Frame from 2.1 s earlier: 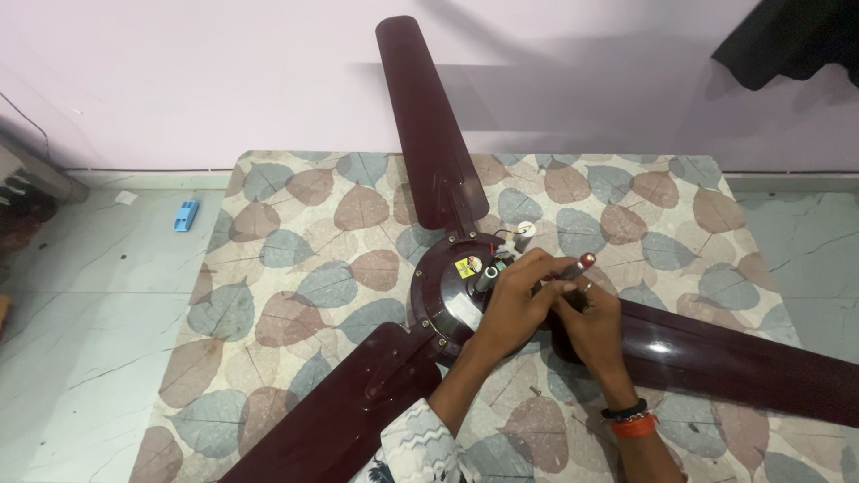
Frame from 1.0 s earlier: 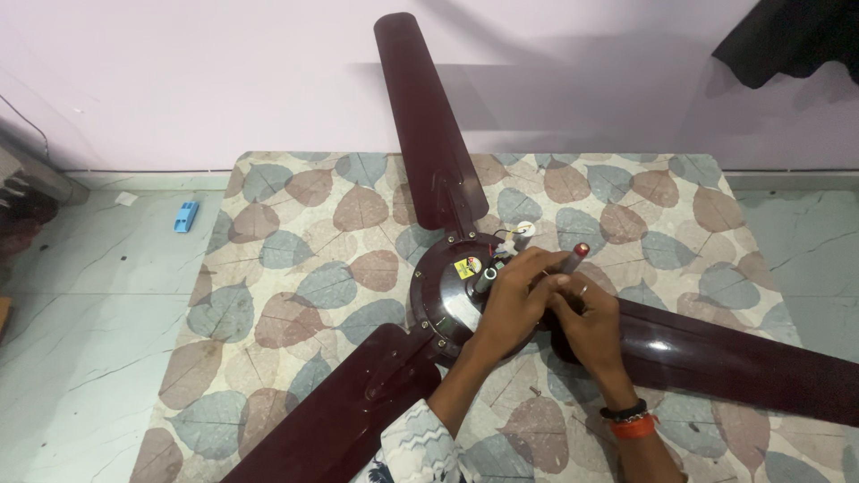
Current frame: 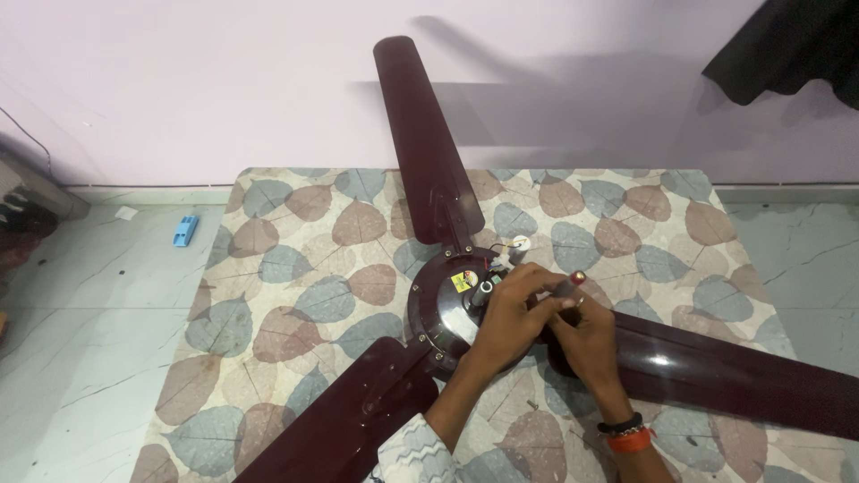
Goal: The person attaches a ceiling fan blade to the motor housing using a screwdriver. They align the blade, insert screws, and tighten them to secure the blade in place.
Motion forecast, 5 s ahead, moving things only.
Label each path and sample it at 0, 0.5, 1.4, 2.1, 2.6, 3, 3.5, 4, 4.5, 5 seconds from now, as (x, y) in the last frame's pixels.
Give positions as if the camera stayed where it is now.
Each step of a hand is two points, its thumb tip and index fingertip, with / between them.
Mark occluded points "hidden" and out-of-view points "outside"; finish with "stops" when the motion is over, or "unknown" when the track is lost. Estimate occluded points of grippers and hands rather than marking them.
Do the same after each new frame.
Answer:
red-capped tester screwdriver: (561, 290) (573, 295) (569, 290) (578, 289) (604, 295) (596, 289) (575, 300) (549, 297) (544, 293) (537, 289)
left hand: (567, 303)/(569, 282) (569, 307)/(573, 287) (562, 299)/(572, 276) (545, 284)/(560, 268) (543, 318)/(542, 309) (531, 305)/(536, 294) (533, 297)/(537, 290) (529, 299)/(537, 288) (528, 296)/(535, 282) (519, 293)/(523, 286)
right hand: (548, 308)/(549, 294) (550, 309)/(551, 303) (549, 309)/(550, 299) (546, 309)/(548, 304) (561, 298)/(561, 295) (556, 298)/(577, 273) (541, 306)/(543, 301) (534, 310)/(541, 298) (534, 303)/(545, 287) (541, 298)/(547, 285)

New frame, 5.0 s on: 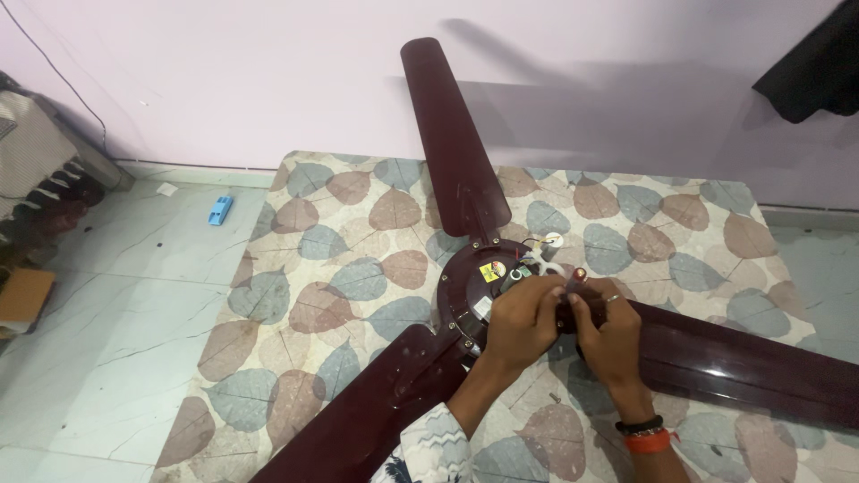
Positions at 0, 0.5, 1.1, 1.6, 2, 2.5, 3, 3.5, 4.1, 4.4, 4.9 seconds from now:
red-capped tester screwdriver: (572, 287) (576, 290) (577, 296) (581, 296) (582, 296) (594, 302) (628, 297) stops
left hand: (555, 289)/(559, 282) (558, 289)/(564, 282) (560, 287)/(565, 278) (567, 289)/(569, 284) (569, 290)/(571, 283) (569, 298)/(574, 291) (559, 309)/(576, 298) (557, 320)/(566, 314) (554, 321)/(568, 313) (551, 319)/(569, 308) (552, 322)/(576, 290)
right hand: (574, 297)/(581, 284) (567, 296)/(581, 277) (575, 300)/(584, 292) (570, 301)/(576, 292) (571, 301)/(576, 290) (580, 307)/(580, 300) (622, 293)/(619, 288) (622, 293)/(619, 288) (618, 294)/(615, 286) (620, 296)/(618, 288) (611, 301)/(610, 293)

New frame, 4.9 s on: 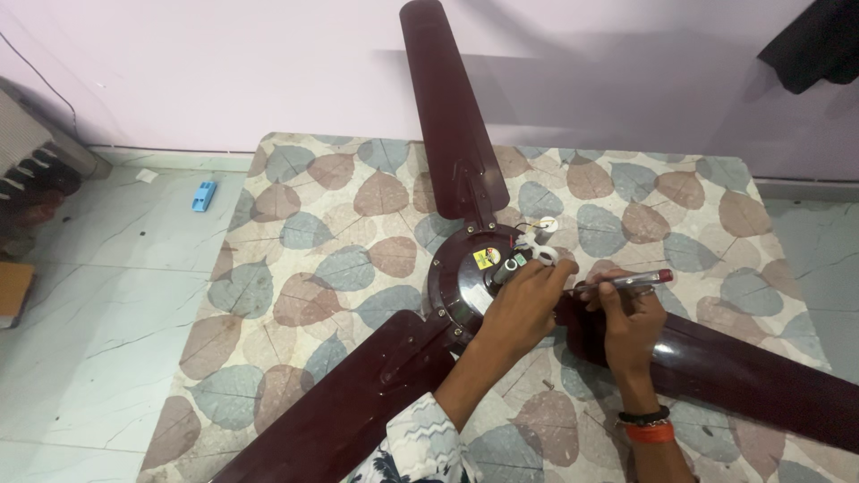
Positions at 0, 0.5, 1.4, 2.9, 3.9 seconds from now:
red-capped tester screwdriver: (619, 283) (608, 285) (592, 274) (585, 271) (578, 268)
left hand: (544, 306)/(569, 272) (563, 293)/(567, 284) (579, 285)/(588, 264) (569, 280)/(582, 256) (566, 277)/(573, 252)
right hand: (604, 283)/(603, 275) (585, 288)/(585, 274) (576, 290)/(573, 280) (568, 293)/(571, 279) (564, 294)/(569, 284)

